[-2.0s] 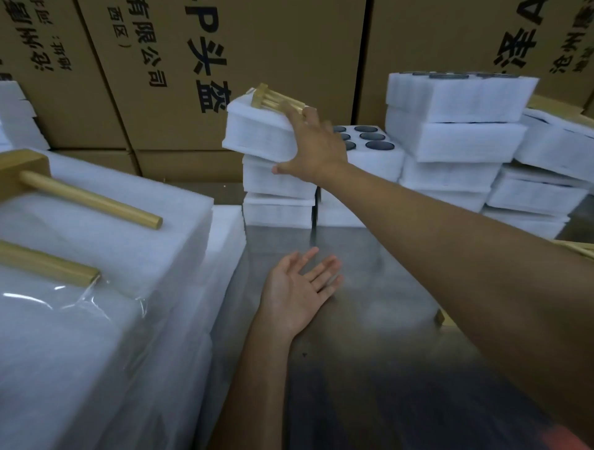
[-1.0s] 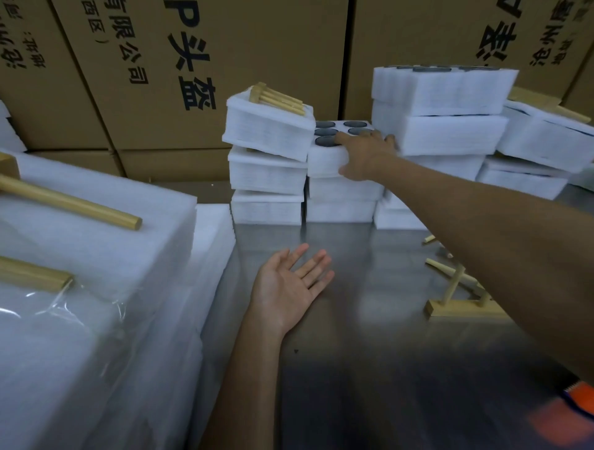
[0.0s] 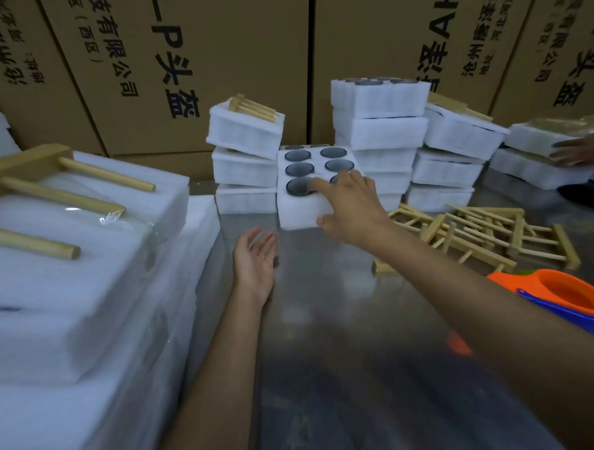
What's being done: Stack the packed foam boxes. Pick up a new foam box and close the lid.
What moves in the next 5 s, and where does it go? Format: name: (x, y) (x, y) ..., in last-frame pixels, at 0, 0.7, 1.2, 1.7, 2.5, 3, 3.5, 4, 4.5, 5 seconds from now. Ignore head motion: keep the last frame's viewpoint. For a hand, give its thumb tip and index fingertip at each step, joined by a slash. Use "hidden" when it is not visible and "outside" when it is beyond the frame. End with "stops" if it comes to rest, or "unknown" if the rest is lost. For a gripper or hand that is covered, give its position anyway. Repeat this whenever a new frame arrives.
white foam box holding cups: (317, 186) (337, 295) (335, 292) (332, 290) (339, 318) (339, 317) (339, 320) (343, 325) (364, 358) (371, 378)
white foam lid sheet: (202, 215) (202, 215) (201, 210) (221, 187) (329, 257) (331, 257) (334, 264) (338, 264) (352, 287) (362, 302)
three-peg wooden frame: (404, 255) (404, 255) (404, 255) (409, 255) (420, 254) (423, 204) (335, 248) (339, 254) (357, 279) (368, 291)
left hand: (256, 234)/(265, 229) (296, 256)/(289, 239) unknown
right hand: (321, 215)/(306, 184) (302, 261)/(294, 243) (183, 243)/(195, 253) (243, 193)/(264, 204) (401, 223)/(399, 210) (416, 173)/(413, 174) (358, 226)/(352, 234) (359, 229)/(344, 244) (381, 249)/(357, 263) (391, 262)/(369, 276)

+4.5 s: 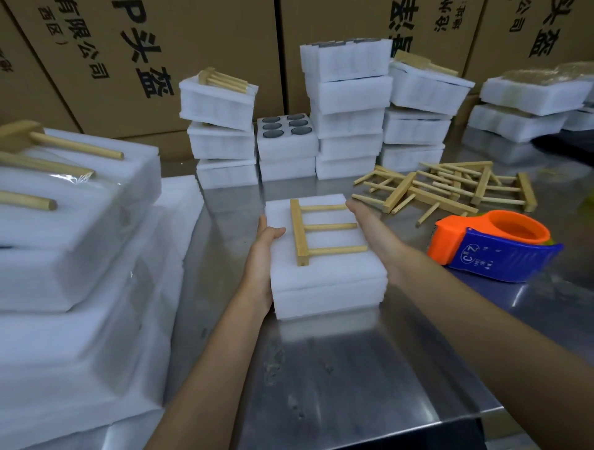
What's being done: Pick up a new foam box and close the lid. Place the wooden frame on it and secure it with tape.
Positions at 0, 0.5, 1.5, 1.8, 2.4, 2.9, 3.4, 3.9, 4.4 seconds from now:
white foam box holding cups: (329, 296) (336, 311) (348, 312) stops
white foam lid sheet: (324, 241) (332, 253) (337, 253) stops
three-peg wooden frame: (319, 228) (326, 236) stops
orange and blue tape dispenser: (494, 245) (494, 245) (474, 207) (458, 208) (442, 224) (435, 214) (467, 204) (433, 233) (431, 235)
left hand: (287, 231)/(278, 212) (289, 238)/(273, 218) (366, 202)/(383, 178) (389, 199)/(403, 195) (399, 199)/(404, 201) (372, 184)/(379, 186) (234, 188)/(238, 189) (247, 254)/(238, 261) (259, 249)/(234, 214)
right hand: (345, 203)/(327, 219) (354, 213)/(338, 230) (514, 144)/(494, 194) (490, 142)/(483, 194) (455, 152)/(446, 194) (426, 165)/(428, 191) (433, 153)/(457, 181) (385, 190)/(416, 207) (387, 192)/(416, 210)

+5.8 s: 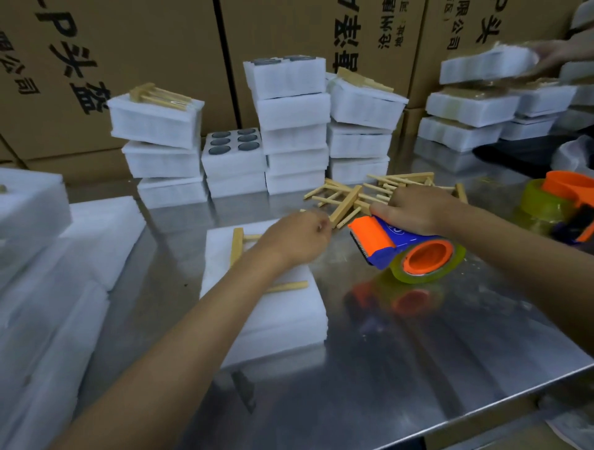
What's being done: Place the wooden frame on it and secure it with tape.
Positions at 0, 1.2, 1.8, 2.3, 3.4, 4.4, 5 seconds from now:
white foam box holding cups: (278, 341) (278, 341) (278, 341) (278, 341) (223, 336) (208, 265) (186, 159)
white foam lid sheet: (265, 276) (265, 276) (265, 276) (265, 276) (216, 266) (203, 222) (194, 130)
three-peg wooden frame: (251, 258) (251, 258) (251, 258) (251, 258) (205, 254) (200, 214) (204, 119)
orange and blue tape dispenser: (407, 246) (402, 238) (418, 264) stops
left hand: (323, 226)/(329, 233) (328, 231)/(329, 250) (325, 230)/(335, 239) (310, 224)/(323, 208) (179, 243)/(185, 224) (161, 245)/(176, 239) (178, 238)/(185, 240)
right hand: (366, 203)/(392, 223) (396, 201)/(420, 228) (331, 232)/(328, 207) (329, 254)/(316, 233) (260, 251)/(252, 234) (237, 233)/(235, 239) (248, 159)/(233, 159)

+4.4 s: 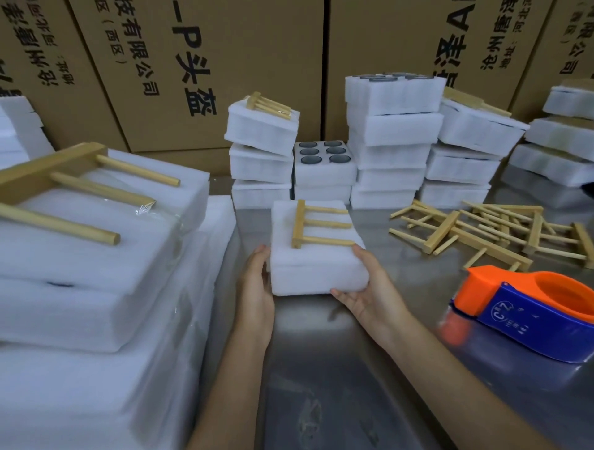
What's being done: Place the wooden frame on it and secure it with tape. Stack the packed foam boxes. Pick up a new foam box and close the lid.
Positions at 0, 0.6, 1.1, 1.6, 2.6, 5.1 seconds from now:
white foam box holding cups: (318, 276) (317, 168) (261, 71) (255, 85) stops
white foam lid sheet: (316, 232) (329, 142) (267, 49) (258, 66) stops
three-peg wooden frame: (317, 224) (344, 133) (277, 44) (265, 61) (270, 62) (270, 62)
left hand: (271, 248)/(280, 244) (277, 242)/(283, 245) (282, 233)/(281, 235) (283, 231)/(283, 231) (283, 231)/(283, 230) unknown
right hand: (349, 247)/(339, 252) (376, 175)/(355, 173) (298, 61)/(282, 78) (287, 73)/(281, 95) (307, 72)/(294, 99) (204, 241)/(214, 245)

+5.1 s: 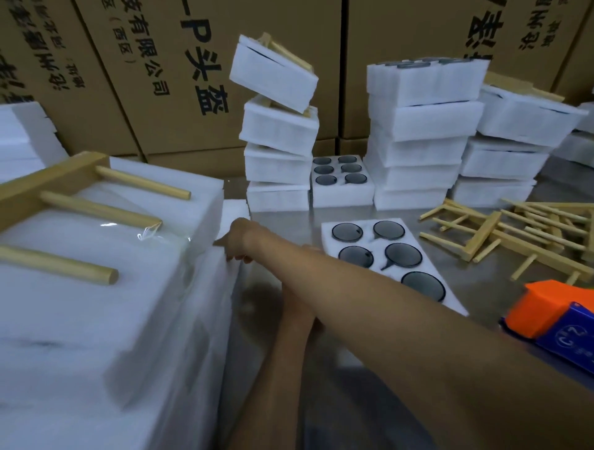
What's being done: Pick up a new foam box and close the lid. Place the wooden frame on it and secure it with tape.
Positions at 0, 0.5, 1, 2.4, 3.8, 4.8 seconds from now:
white foam box holding cups: hidden hidden (380, 284) (389, 326) (392, 325) (395, 341)
white foam lid sheet: (234, 216) (247, 210) (262, 203) (383, 269) (389, 271) (393, 283)
three-peg wooden frame: (466, 231) (466, 231) (466, 231) (466, 231) (379, 246) (380, 267)

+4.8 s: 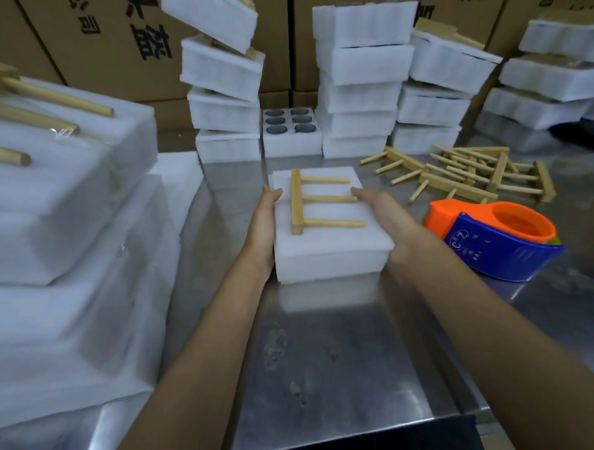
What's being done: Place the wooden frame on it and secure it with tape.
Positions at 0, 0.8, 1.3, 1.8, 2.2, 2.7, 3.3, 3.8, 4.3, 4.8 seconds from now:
orange and blue tape dispenser: (494, 238) (494, 238) (494, 238) (473, 230) (474, 188) (446, 186) (407, 179) (463, 204) (443, 209) (437, 209)
white foam box holding cups: (331, 263) (341, 294) stops
white foam lid sheet: (328, 212) (337, 232) (334, 233) (335, 231) (338, 235) stops
three-peg wooden frame: (316, 199) (323, 220) (317, 218) stops
left hand: (282, 194)/(294, 186) (299, 219)/(301, 195) (296, 216)/(297, 189) (294, 213)/(292, 192) (374, 178)/(379, 146) (375, 178)/(389, 174) (323, 173)/(333, 172) (218, 179)/(221, 176) (225, 215)/(222, 214) (263, 243)/(265, 246)
right hand: (349, 192)/(335, 200) (377, 223)/(371, 207) (411, 222)/(402, 208) (491, 189)/(493, 224) (515, 119)/(501, 175) (481, 112)/(473, 169) (414, 115)/(428, 156) (442, 147)/(458, 178) (411, 158)/(434, 179) (407, 158)/(431, 183)

